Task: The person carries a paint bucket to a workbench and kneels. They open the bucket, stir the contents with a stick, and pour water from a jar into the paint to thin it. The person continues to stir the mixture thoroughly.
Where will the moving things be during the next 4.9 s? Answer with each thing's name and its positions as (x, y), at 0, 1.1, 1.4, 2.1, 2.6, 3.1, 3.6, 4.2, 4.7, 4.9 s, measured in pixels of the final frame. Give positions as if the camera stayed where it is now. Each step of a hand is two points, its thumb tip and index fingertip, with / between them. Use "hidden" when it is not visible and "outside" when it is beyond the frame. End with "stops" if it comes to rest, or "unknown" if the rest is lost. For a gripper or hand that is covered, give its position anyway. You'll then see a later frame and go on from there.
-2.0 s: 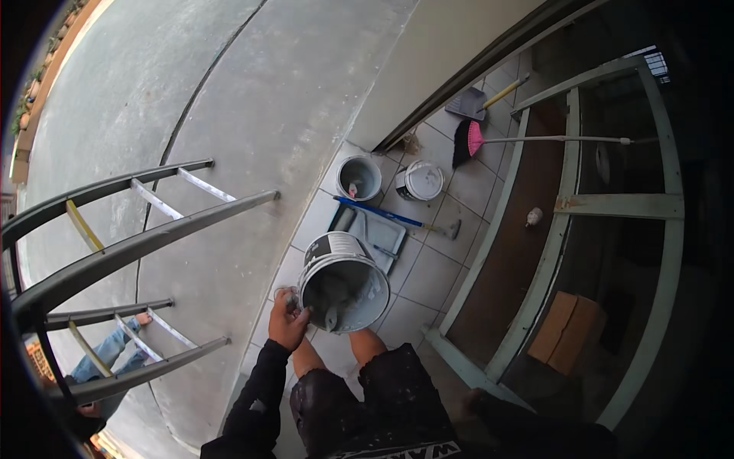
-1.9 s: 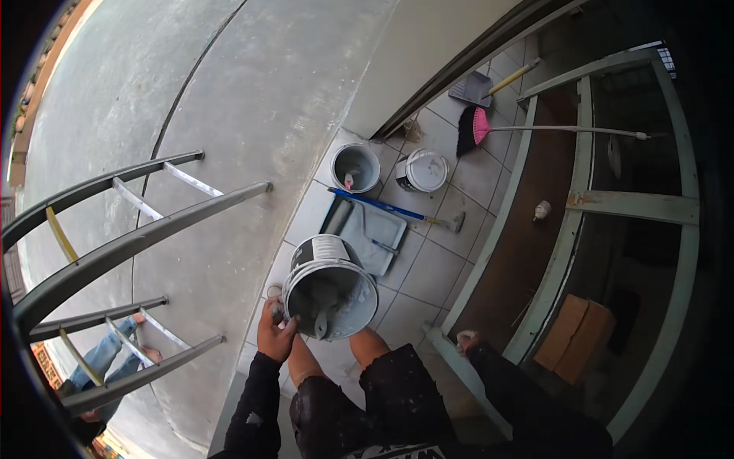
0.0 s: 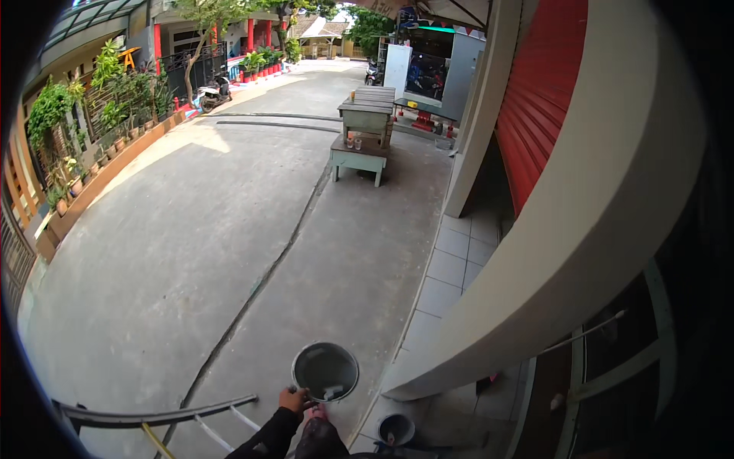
open paint bucket with grey-coated rim: (325, 372) (325, 197) (346, 171) (409, 135) (427, 128) (435, 114) (434, 108) (436, 124) (445, 141) (448, 145)
white bucket lid: hidden hidden hidden hidden hidden hidden (462, 162) (448, 162) stops
paint-covered brush: (333, 391) (324, 213) (344, 183) (406, 141) (425, 132) (433, 118) (432, 111) (433, 126) (441, 142) (445, 146)
left hand: (305, 390)/(301, 389) (309, 208)/(307, 210) (333, 180)/(332, 182) (399, 138)/(398, 140) (420, 130)/(419, 132) (429, 116)/(428, 117) (427, 110)/(426, 110) (430, 124)/(428, 124) (440, 141)/(438, 141) (443, 145)/(442, 146)
right hand: (436, 407)/(449, 404) (421, 272)/(429, 285) (415, 224)/(423, 236) (434, 191)/(436, 202) (447, 156)/(450, 165) (454, 151)/(456, 158) (460, 150)/(461, 156) (455, 150)/(454, 152) stops

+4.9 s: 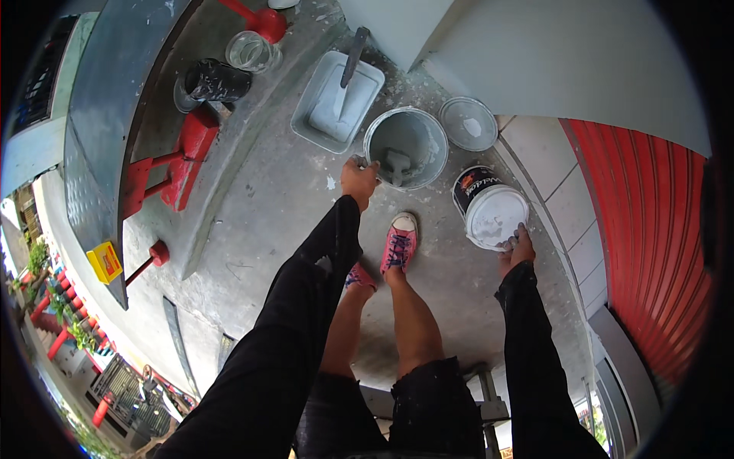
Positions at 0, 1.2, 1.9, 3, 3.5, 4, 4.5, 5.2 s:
paint bucket with black label: (490, 208) (479, 200) (459, 199) stops
white bucket lid: (498, 218) (486, 196) (483, 201) (471, 200) (463, 194) (463, 205) (508, 237) (522, 128)
left hand: (377, 164)/(373, 166) (164, 46)/(149, 31) (152, 63)/(143, 49) (152, 62)/(142, 50) (153, 61)/(145, 49) (149, 62)/(143, 51) (148, 63)/(142, 52) (147, 67)/(140, 56)
right hand: (521, 224)/(514, 229) (490, 197)/(509, 185) (454, 208)/(486, 186) (478, 179)/(508, 178) (472, 178)/(499, 166) (482, 186)/(492, 175) (531, 253)/(541, 243) (514, 148)/(526, 140)

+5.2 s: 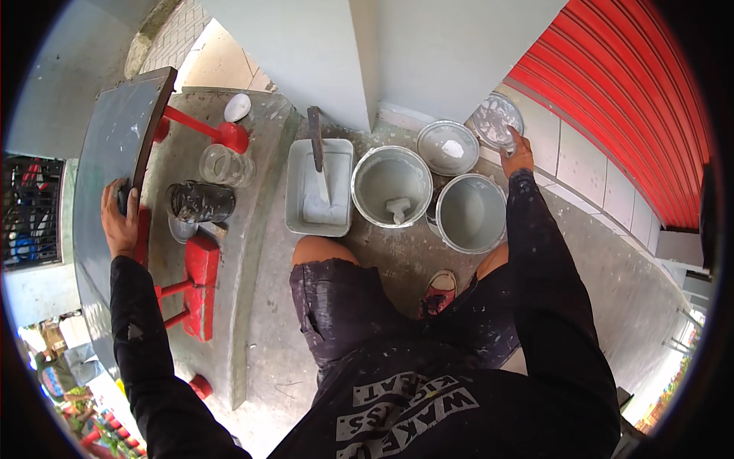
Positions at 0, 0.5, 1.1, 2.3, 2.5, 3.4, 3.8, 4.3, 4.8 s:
paint bucket with black label: (469, 213) (469, 213) (469, 213) (477, 187) (466, 187) stops
grey lid with white paint blotch: (447, 148) (449, 147) (521, 138) (495, 130) stops
paint-covered brush: (398, 209) (398, 209) (398, 209) (398, 209) (398, 209) (393, 208) (404, 193) (422, 184) (490, 170)
right hand: (501, 146)/(506, 131) (471, 139)/(477, 130) (549, 149)/(549, 151) (506, 155)/(508, 149) (425, 183)/(424, 190) (386, 227)/(392, 210) (406, 191)/(409, 182) (452, 170)/(451, 173) (536, 152)/(526, 158)

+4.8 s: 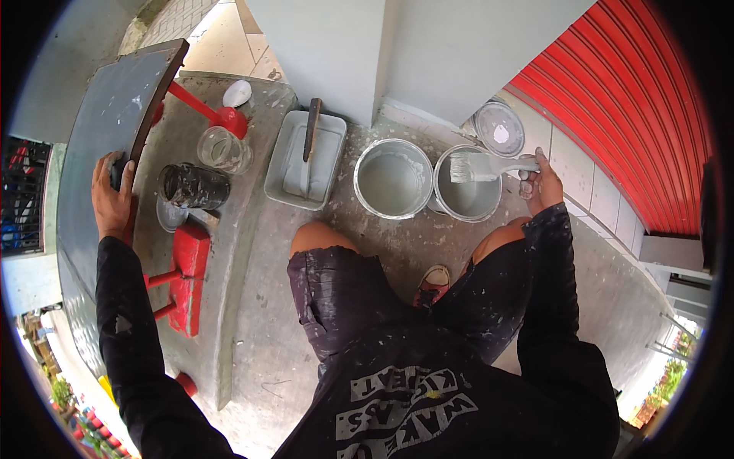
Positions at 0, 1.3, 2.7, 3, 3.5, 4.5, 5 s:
paint bucket with black label: (467, 184) (467, 184) (470, 181) (479, 182) (462, 172) (442, 176) (441, 175)
paint-covered brush: (487, 168) (461, 174) (495, 193) (510, 186) (500, 143) hidden hidden
right hand: (532, 151)/(522, 157) (460, 177)/(461, 168) (489, 190)/(504, 192) (508, 187)/(522, 180) (498, 144)/(483, 112) (466, 127)/(446, 113) (461, 126)/(443, 112)

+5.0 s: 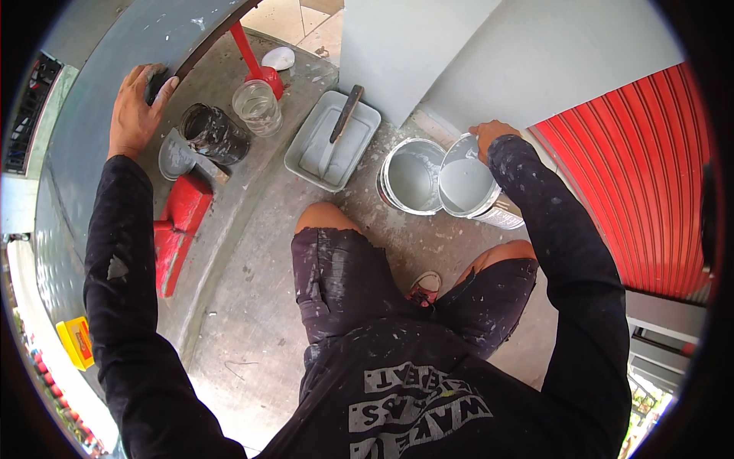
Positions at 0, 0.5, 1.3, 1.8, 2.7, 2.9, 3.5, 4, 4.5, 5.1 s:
left hand: (172, 78)/(160, 67) (173, 78)/(161, 67) (171, 78)/(160, 66) (287, 228)/(275, 198) (326, 224)/(320, 210) (369, 184)/(371, 173) (402, 144)/(409, 135) (415, 145)/(424, 135) (427, 154)/(445, 140) (441, 161)/(443, 153)
right hand: (489, 147)/(475, 131) (486, 144)/(473, 129) (484, 145)/(471, 130) (484, 146)/(471, 132) (483, 146)/(472, 132) (481, 145)/(471, 132) (482, 144)/(473, 132) (482, 145)/(472, 133) (497, 160)/(481, 136) (500, 161)/(485, 137)

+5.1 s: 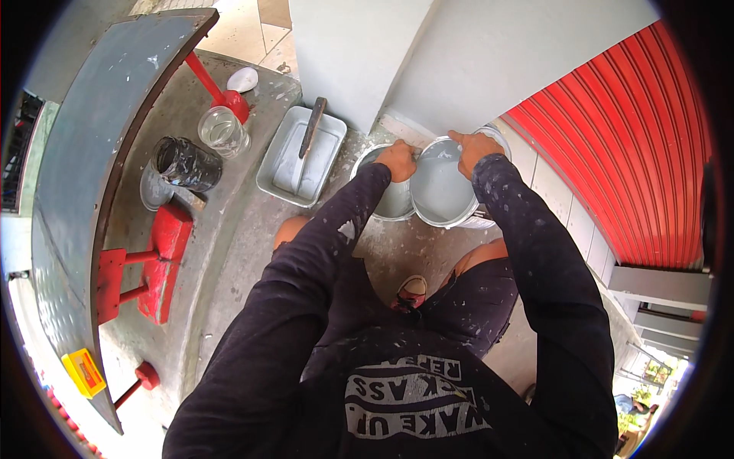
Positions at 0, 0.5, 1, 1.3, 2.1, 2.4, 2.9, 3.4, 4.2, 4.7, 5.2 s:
paint bucket with black label: (450, 182) (449, 182) (461, 198) (459, 215) (461, 199) stops
paint-covered brush: hidden hidden (481, 196) (480, 217) (469, 217) (480, 214) (476, 205) (461, 189) (389, 191) (390, 187) hidden
left hand: (411, 164)/(414, 155) (404, 190)/(400, 191) (388, 228)/(373, 210) (377, 232)/(363, 213) (371, 227)/(359, 210) (378, 196)/(373, 179) (361, 178)/(347, 156) (356, 176)/(342, 158) (227, 195)/(211, 182) (197, 238)/(181, 233) (161, 208)/(150, 199)
right hand: (470, 158)/(453, 134) (466, 153)/(450, 131) (485, 181)/(481, 157) (483, 212)/(492, 195) (473, 211)/(493, 210) (489, 200)/(498, 203) (509, 219)/(495, 221) (501, 193)/(490, 201) (384, 192)/(390, 186) (381, 236)/(382, 211) (264, 164)/(271, 122)

